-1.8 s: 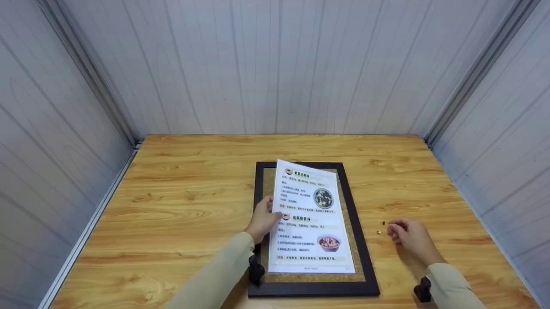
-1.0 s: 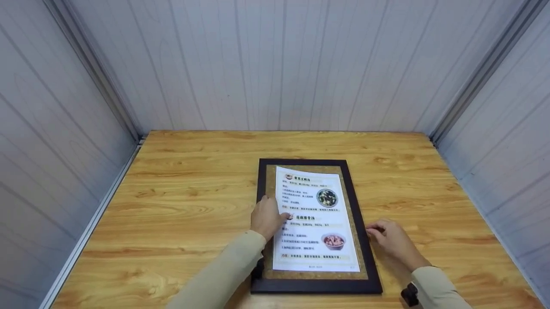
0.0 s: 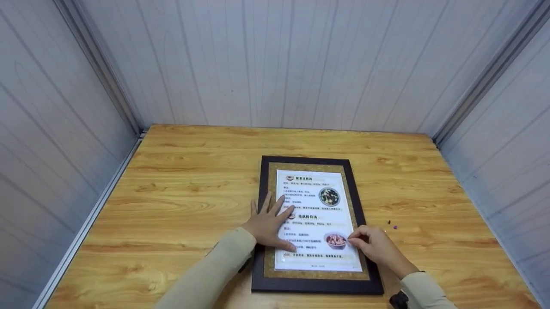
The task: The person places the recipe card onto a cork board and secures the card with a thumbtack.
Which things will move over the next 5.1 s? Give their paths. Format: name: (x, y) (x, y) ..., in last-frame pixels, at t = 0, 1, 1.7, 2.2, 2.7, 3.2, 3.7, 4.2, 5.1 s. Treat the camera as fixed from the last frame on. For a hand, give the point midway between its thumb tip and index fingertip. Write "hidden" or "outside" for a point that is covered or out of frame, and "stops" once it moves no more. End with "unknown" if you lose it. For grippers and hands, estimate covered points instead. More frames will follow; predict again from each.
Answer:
right hand: (346, 239) (342, 244) (341, 245) (341, 246) (342, 245) (344, 243) (346, 244) (343, 241) (395, 226)

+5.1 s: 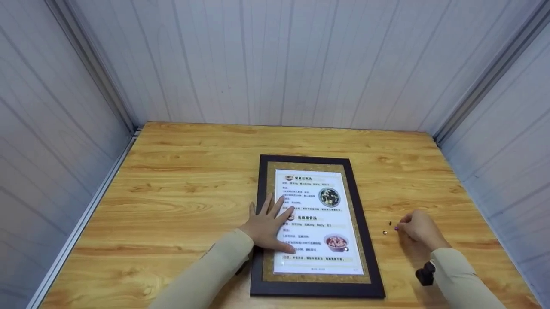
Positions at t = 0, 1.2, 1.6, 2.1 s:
purple thumbtack: (396, 228) (366, 197) (347, 184) (339, 178)
right hand: (396, 227) (364, 195) (344, 182) (337, 176)

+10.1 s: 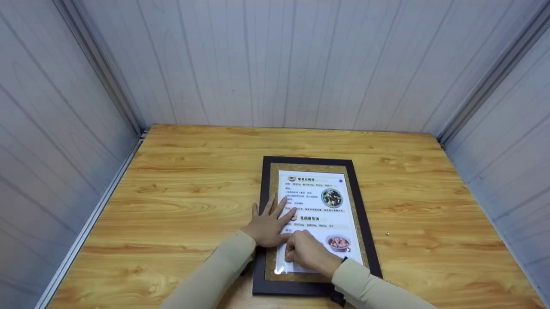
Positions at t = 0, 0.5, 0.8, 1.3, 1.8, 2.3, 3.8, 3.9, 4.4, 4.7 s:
silver thumbtack: (388, 234) (388, 234) (388, 234) (388, 234) (388, 234) hidden (384, 218) (380, 212) (348, 189) (331, 182)
right hand: (284, 258) (286, 258) (288, 257) (289, 259) (291, 254) (351, 218) (383, 215) (378, 209) (345, 190) (329, 183)

